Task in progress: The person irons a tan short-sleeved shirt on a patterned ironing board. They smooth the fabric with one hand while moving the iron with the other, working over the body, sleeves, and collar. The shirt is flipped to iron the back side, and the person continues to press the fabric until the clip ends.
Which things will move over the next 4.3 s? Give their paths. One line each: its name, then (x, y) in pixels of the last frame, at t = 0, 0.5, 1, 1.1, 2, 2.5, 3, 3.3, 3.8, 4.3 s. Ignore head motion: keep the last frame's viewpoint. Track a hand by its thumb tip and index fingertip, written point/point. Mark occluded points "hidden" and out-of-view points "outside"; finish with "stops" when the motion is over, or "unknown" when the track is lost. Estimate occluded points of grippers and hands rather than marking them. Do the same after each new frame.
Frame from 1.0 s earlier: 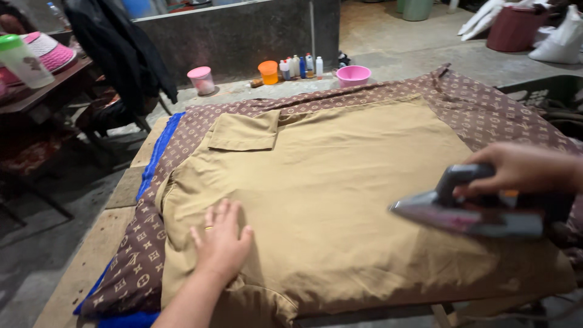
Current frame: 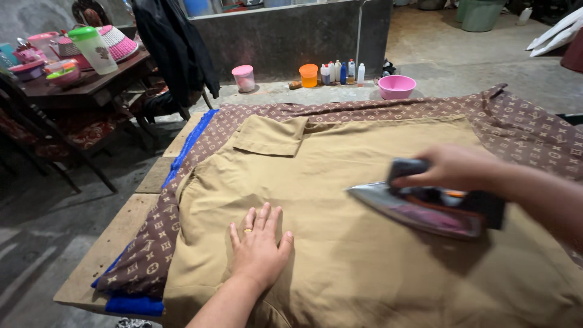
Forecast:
black and silver clothes iron: (428, 202) (324, 152) (275, 156) (268, 152) (335, 139) (351, 142) (428, 140) (478, 143) (377, 133) (405, 170)
left hand: (289, 236)/(277, 207) (288, 232)/(275, 205) (261, 199)/(241, 175) (261, 199)/(242, 175) (259, 197)/(241, 176) (260, 199)/(244, 175) (263, 200)/(246, 177) (266, 202)/(249, 179) (269, 202)/(251, 179) (264, 203)/(247, 181)
right hand: (400, 188)/(412, 180) (290, 138)/(314, 128) (246, 148)/(264, 136) (240, 142)/(259, 132) (307, 124)/(329, 117) (329, 120)/(360, 119) (404, 116)/(436, 118) (454, 116)/(489, 125) (354, 120)/(376, 108) (385, 145)/(414, 147)

